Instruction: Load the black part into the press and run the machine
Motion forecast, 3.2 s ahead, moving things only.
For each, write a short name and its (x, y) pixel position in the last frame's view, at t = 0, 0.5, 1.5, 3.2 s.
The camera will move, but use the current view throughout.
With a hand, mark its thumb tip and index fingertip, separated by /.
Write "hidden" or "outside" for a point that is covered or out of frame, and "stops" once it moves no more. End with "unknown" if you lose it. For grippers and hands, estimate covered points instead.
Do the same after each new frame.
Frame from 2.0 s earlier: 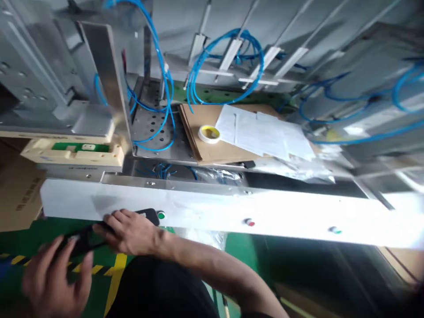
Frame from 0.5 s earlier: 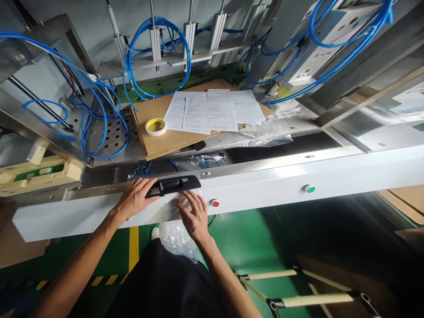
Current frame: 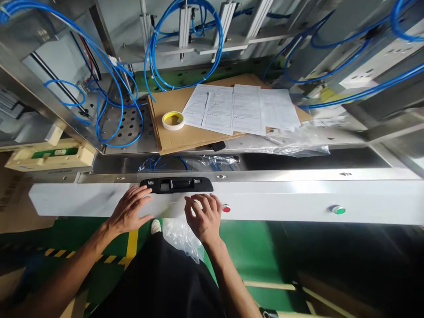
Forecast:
black plastic part: (176, 185) (167, 185) (179, 185) outside
clear plastic bag: (170, 198) (167, 188) (179, 186) outside
left hand: (152, 211)/(152, 198) (155, 192)/(155, 183) (166, 189)/(168, 174) outside
right hand: (190, 200)/(186, 197) (185, 184)/(182, 181) (180, 187)/(179, 181) outside

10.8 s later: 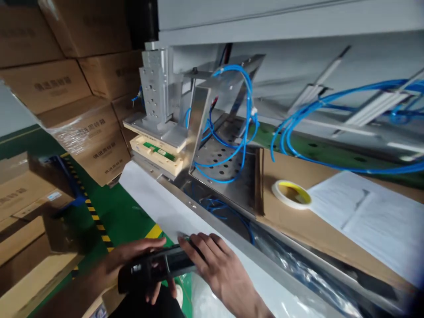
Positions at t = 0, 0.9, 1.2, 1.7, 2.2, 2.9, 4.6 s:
black plastic part: (162, 264) (158, 146) (156, 144) (154, 144) (163, 158) (163, 158) hidden
right hand: (191, 259)/(180, 238) (169, 157)/(179, 155) (168, 155)/(173, 154) (159, 166)/(170, 155) (202, 290)/(207, 275) unknown

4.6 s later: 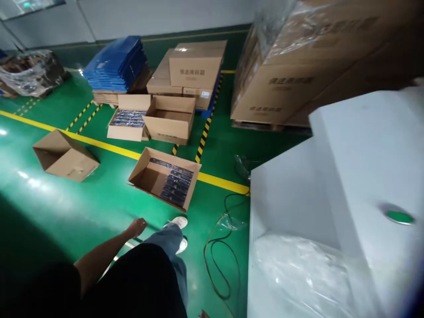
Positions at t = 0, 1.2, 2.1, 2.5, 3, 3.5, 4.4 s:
black part in clear bag: (162, 164) hidden (125, 229) (121, 219) (120, 214) (124, 219) (125, 238)

